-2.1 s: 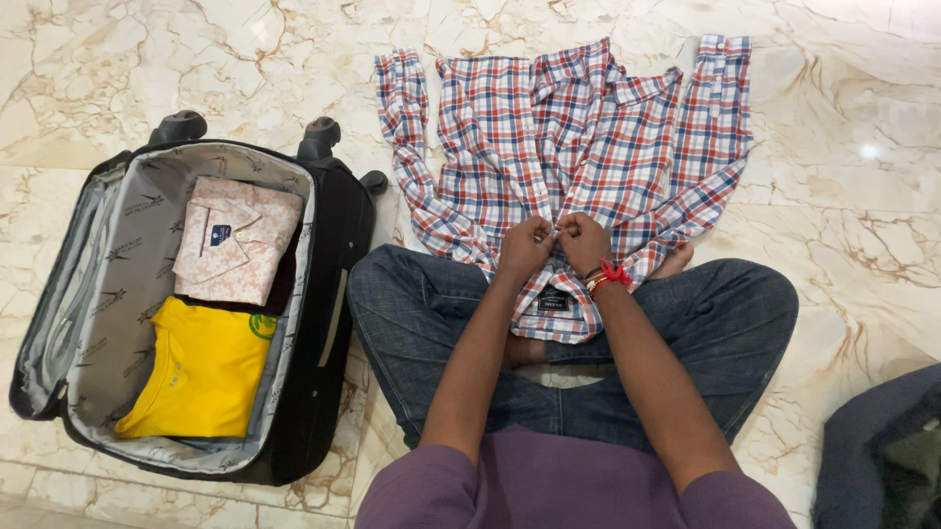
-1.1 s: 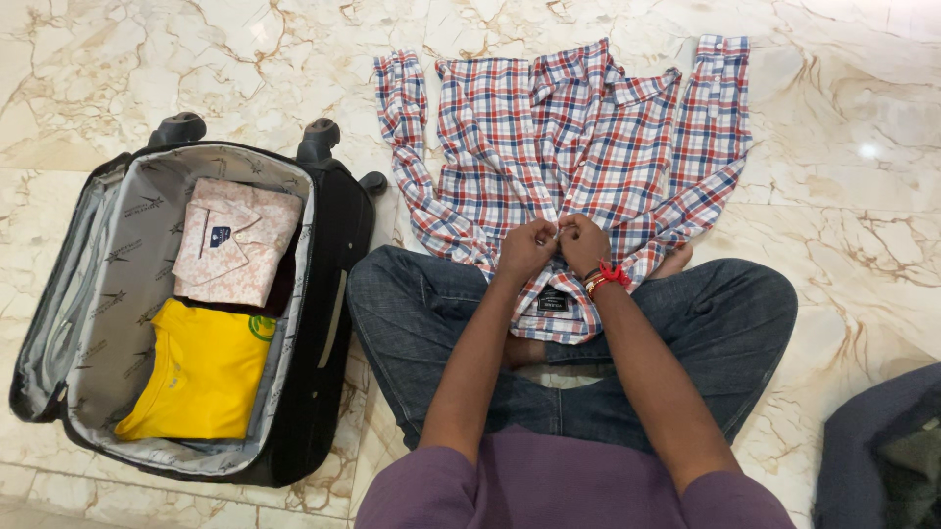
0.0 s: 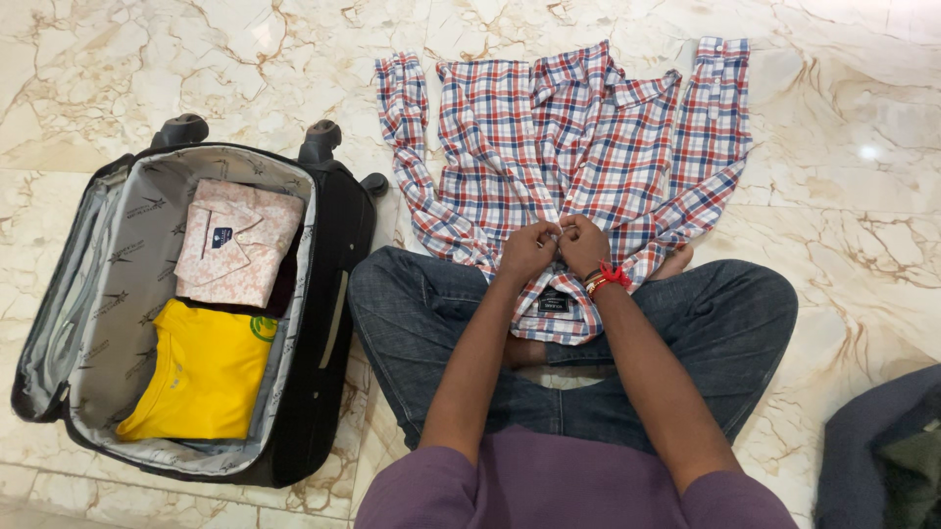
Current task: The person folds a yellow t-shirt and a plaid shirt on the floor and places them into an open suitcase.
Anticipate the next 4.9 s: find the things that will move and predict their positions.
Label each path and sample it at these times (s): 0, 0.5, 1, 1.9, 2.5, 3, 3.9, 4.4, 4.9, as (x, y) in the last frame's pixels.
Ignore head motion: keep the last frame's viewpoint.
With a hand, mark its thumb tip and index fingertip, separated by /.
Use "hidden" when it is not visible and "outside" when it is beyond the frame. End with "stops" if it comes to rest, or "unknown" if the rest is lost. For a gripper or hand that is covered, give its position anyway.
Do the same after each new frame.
left hand: (552, 242)/(557, 232) (553, 241)/(554, 229) (551, 240)/(552, 229) (555, 237)/(550, 228) (547, 235)/(545, 239) (547, 237)/(547, 237) (551, 243)/(547, 239) (550, 244)/(549, 238) (543, 237)/(539, 239)
right hand: (562, 235)/(563, 225) (563, 233)/(562, 222) (567, 233)/(572, 208) (566, 232)/(568, 214) (552, 238)/(548, 219) (555, 238)/(553, 216) (558, 241)/(553, 236) (559, 242)/(554, 236) (552, 241)/(545, 237)

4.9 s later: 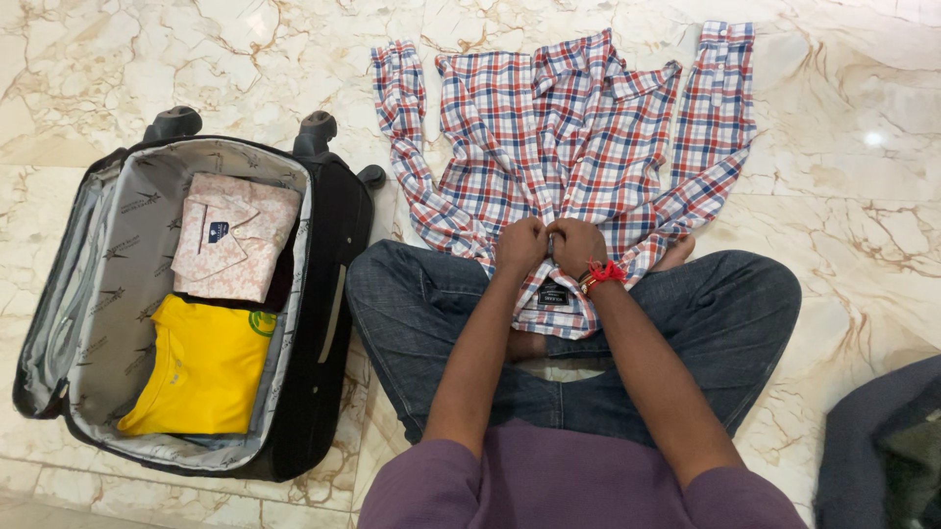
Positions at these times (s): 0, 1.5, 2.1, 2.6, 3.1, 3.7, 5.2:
left hand: (546, 230)/(542, 231) (470, 254)/(477, 245) (448, 208)/(445, 201) (443, 190)/(432, 176) (462, 228)/(460, 204) (465, 210)/(466, 212) (439, 177)/(438, 177)
right hand: (555, 234)/(548, 230) (631, 268)/(611, 243) (681, 200)/(685, 196) (677, 177)/(702, 181) (671, 197)/(684, 174) (662, 189)/(665, 184) (689, 174)/(691, 181)

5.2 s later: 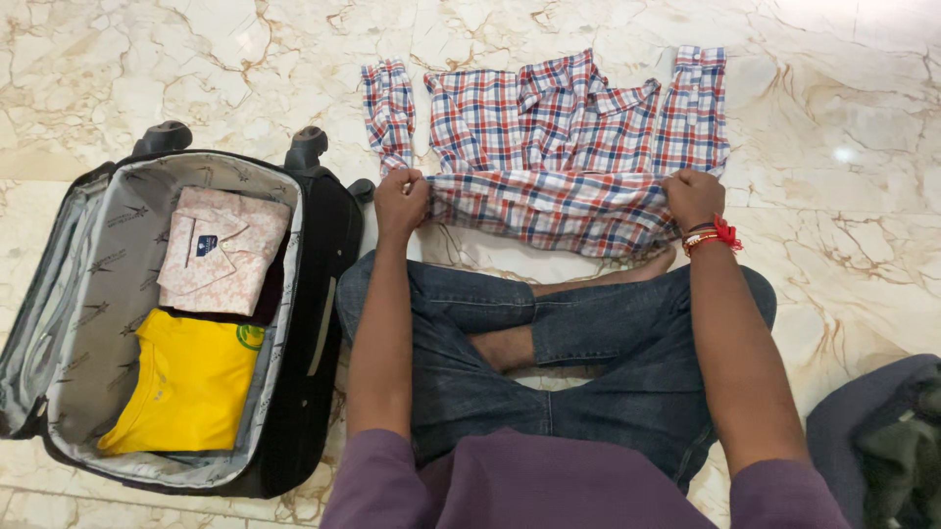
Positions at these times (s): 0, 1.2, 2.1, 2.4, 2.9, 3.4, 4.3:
red, white and blue plaid shirt: (551, 159) (547, 172) (545, 170) (543, 171) (541, 174) (544, 179) (545, 164)
left hand: (421, 183)/(419, 183) (473, 264)/(463, 257) (460, 306)/(453, 290) (464, 285)/(463, 274) (441, 249)/(445, 249) (427, 292)/(427, 283) (442, 225)/(433, 224)
right hand: (667, 180)/(669, 186) (636, 268)/(632, 256) (615, 274)/(621, 264) (634, 264)/(625, 248) (629, 251)/(626, 266) (621, 295)/(613, 292) (647, 233)/(641, 230)

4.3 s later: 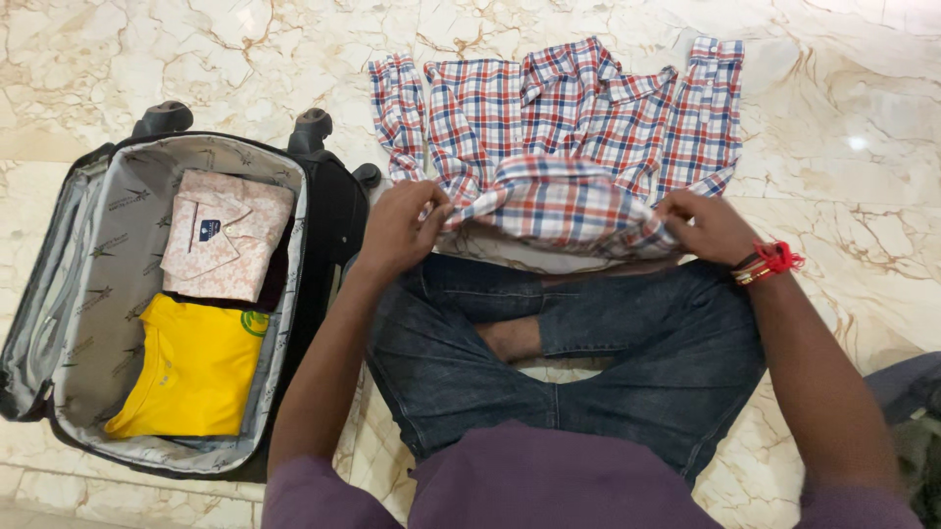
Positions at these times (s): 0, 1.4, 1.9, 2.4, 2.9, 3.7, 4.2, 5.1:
left hand: (450, 211)/(441, 210) (464, 229)/(460, 217) (473, 238)/(466, 231) (461, 220)/(459, 213) (467, 241)/(467, 224) (462, 216)/(465, 211) (466, 238)/(470, 222) (452, 202)/(447, 202)
right hand: (661, 223)/(655, 220) (708, 252)/(706, 237) (709, 239)/(710, 230) (717, 235)/(715, 226) (717, 236)/(715, 228) (737, 223)/(726, 213) (723, 230)/(725, 208) (721, 220)/(718, 219)

